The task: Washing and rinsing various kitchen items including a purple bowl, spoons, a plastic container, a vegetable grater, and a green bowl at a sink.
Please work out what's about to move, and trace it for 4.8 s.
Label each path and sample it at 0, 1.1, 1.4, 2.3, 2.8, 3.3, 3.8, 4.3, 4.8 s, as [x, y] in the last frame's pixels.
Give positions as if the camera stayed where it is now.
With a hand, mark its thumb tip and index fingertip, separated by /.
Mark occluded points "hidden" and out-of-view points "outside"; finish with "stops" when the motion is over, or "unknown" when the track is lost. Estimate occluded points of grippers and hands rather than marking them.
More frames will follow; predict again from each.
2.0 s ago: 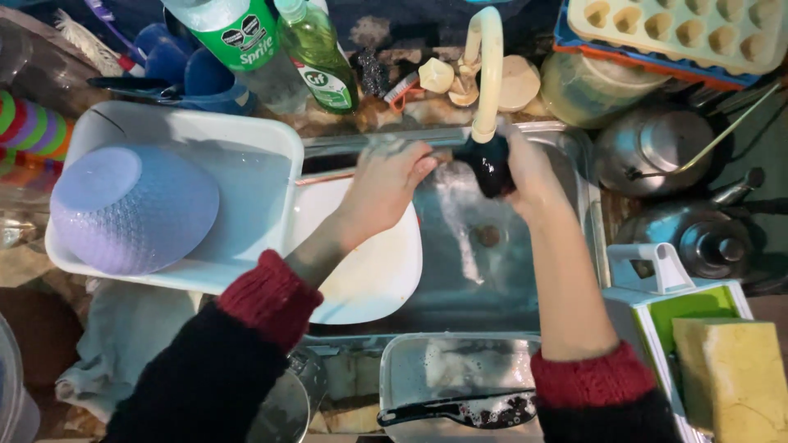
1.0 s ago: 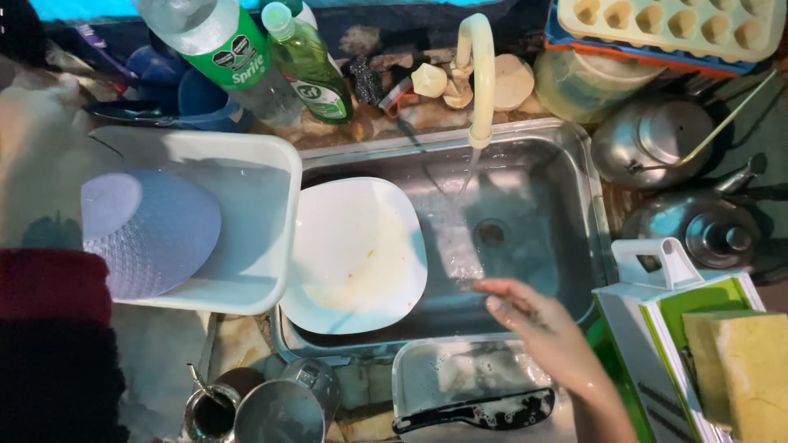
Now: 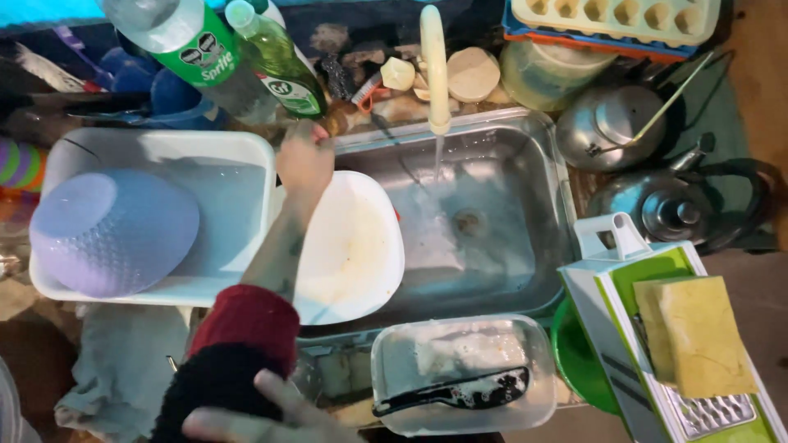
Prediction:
long black plastic spatula: [456, 391] [408, 213] [425, 187] [427, 167] [428, 170] [413, 204] [412, 190] [398, 203] [404, 189]
left hand: [335, 148]/[332, 145] [383, 247]/[381, 243] [406, 213]/[405, 207] [442, 132]/[432, 131] [382, 216]/[385, 229] [363, 259]/[371, 265] [369, 250]/[379, 257] [365, 268]/[364, 242] [391, 265]/[382, 230]
right hand: [297, 399]/[279, 360] [445, 137]/[428, 145] [439, 146]/[438, 154] [463, 151]/[451, 169] [463, 147]/[453, 158] [434, 148]/[447, 154] [425, 174]/[427, 178] [449, 148]/[433, 158] [409, 153]/[422, 148]

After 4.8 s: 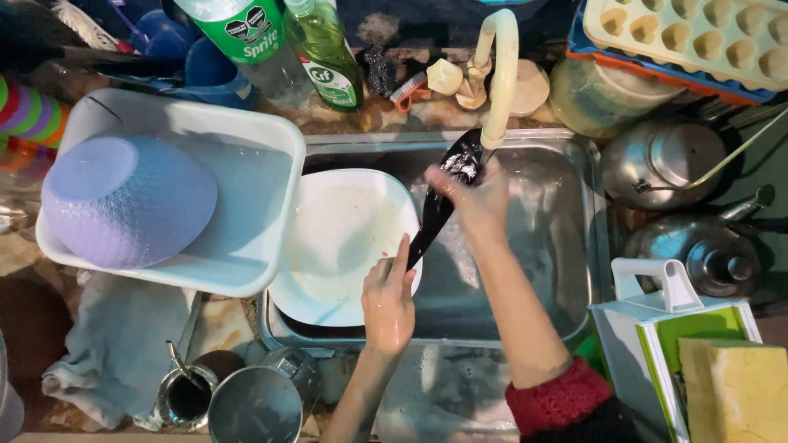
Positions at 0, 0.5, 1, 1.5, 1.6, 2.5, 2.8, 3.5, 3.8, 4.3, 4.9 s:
long black plastic spatula: [441, 199] [455, 183] [477, 168] [459, 181] [452, 199] [449, 178] [488, 176] [457, 197] [446, 193] [366, 211] hidden
left hand: [411, 274]/[407, 237] [438, 208]/[432, 206] [472, 166]/[453, 172] [395, 244]/[399, 256] [388, 252]/[393, 265] [354, 209]/[362, 198] [389, 206]/[395, 196] [379, 256]/[380, 242] [374, 243]/[375, 227] [288, 203]/[286, 186] [45, 15]/outside
right hand: [449, 160]/[461, 156] [518, 141]/[490, 159] [547, 137]/[517, 152] [466, 167]/[471, 174] [457, 168]/[471, 164] [545, 154]/[519, 157] [578, 149]/[548, 153] [508, 148]/[496, 152] [519, 150]/[506, 160] [521, 232]/[513, 226] [478, 347]/[462, 331]

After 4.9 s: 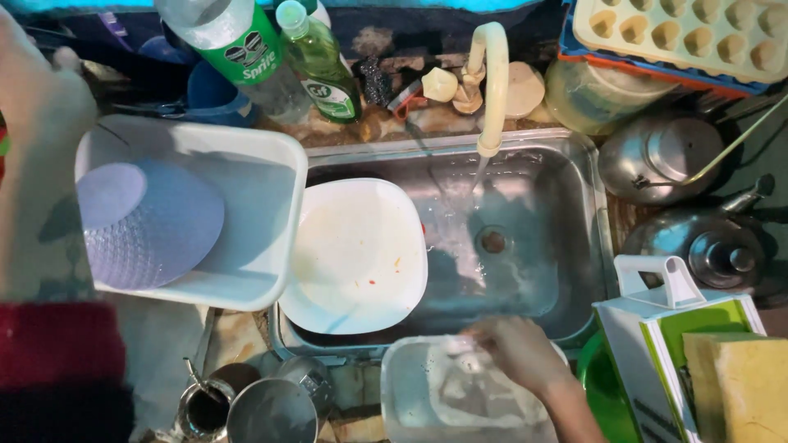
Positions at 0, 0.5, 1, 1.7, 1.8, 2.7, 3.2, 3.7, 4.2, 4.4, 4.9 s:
clear rectangular plastic container: [470, 391] [444, 219] [453, 234] [465, 235] [435, 208] [502, 159] [529, 148] [463, 169] [456, 220] [466, 206] [440, 229]
left hand: [49, 51]/[24, 33] [73, 56]/[78, 49] [361, 202]/[351, 179] [381, 209]/[390, 191] [362, 200]/[370, 176] [413, 195]/[408, 189] [459, 209]/[462, 216] [399, 235]/[387, 213] [405, 284]/[415, 268] [393, 252]/[393, 237] [366, 263]/[346, 244]
right hand: [484, 346]/[467, 331] [482, 193]/[479, 175] [483, 194]/[483, 186] [427, 170]/[433, 159] [439, 170]/[452, 158] [543, 196]/[535, 186] [573, 189]/[581, 175] [431, 222]/[437, 221] [541, 187]/[540, 177] [553, 195]/[554, 181] [525, 207]/[524, 196]

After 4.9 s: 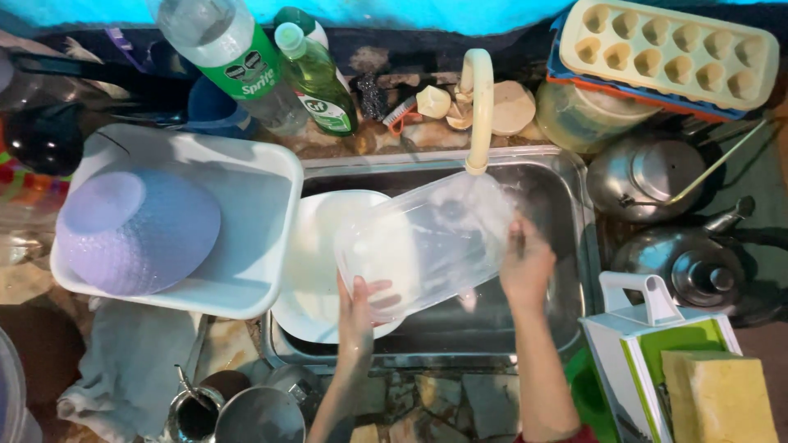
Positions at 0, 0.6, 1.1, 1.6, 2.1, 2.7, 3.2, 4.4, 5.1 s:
clear rectangular plastic container: [428, 246] [441, 232] [475, 238] [423, 240] [476, 272] [429, 217] [502, 195] [448, 212] [461, 198]
left hand: [358, 276]/[340, 257] [372, 262]/[352, 229] [400, 281]/[402, 270] [372, 293]/[353, 256] [395, 331]/[420, 319] [509, 171]/[479, 131] [428, 195]/[409, 172] [502, 167]/[471, 137] [375, 233]/[362, 188]
right hand: [514, 225]/[514, 214] [529, 225]/[529, 213] [565, 213]/[565, 195] [497, 216]/[502, 212] [561, 199]/[539, 203] [534, 193]/[522, 188] [616, 198]/[596, 185] [563, 205]/[545, 189] [577, 198]/[549, 175]

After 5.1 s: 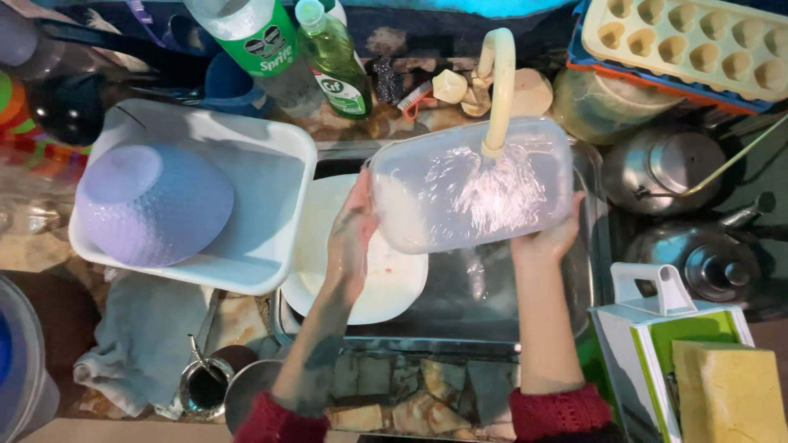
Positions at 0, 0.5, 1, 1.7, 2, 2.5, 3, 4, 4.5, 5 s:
clear rectangular plastic container: [470, 185] [512, 174] [504, 177] [500, 186] [476, 188] [502, 202] [403, 197] [435, 217] [475, 209] [462, 224]
left hand: [382, 216]/[371, 171] [356, 186]/[404, 163] [361, 199]/[407, 180] [373, 211]/[399, 193] [361, 196]/[376, 169] [385, 227]/[407, 206] [304, 213]/[317, 211] [352, 241]/[342, 214] [373, 215]/[379, 196] [374, 259]/[379, 249]
right hand: [589, 188]/[561, 165] [633, 196]/[617, 173] [601, 188]/[615, 162] [591, 187]/[603, 164] [576, 201]/[577, 182] [590, 197]/[599, 175] [515, 186]/[499, 190] [534, 212]/[512, 201] [560, 237]/[567, 218] [554, 212]/[558, 197]

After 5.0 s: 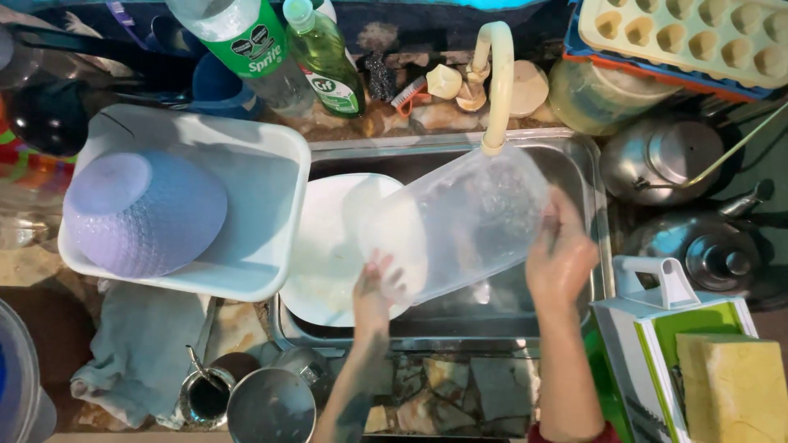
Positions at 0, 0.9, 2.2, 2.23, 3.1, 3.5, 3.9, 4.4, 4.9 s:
clear rectangular plastic container: [456, 225] [465, 232] [259, 230] [236, 234] [107, 199] stops
green and white box grater: [674, 357] [674, 357] [674, 357] [674, 357] [674, 357] [674, 357] [690, 391] [624, 360] [450, 212]
yellow sponge: [731, 389] [731, 389] [731, 389] [731, 389] [731, 389] [731, 389] [747, 390] hidden hidden
left hand: [369, 261]/[374, 251] [386, 264]/[407, 264] [221, 323]/[228, 279] [193, 324]/[199, 280] [59, 272]/outside [318, 316]/[293, 268] [661, 346]/[587, 280] [531, 289]/[512, 261] [389, 240]/[372, 225]
right hand: [550, 209]/[553, 193] [566, 211]/[567, 192] [480, 247]/[480, 227] [480, 250]/[480, 230] [470, 266]/[465, 246] [447, 311]/[452, 278] [713, 405]/outside outside [610, 306]/[618, 286]

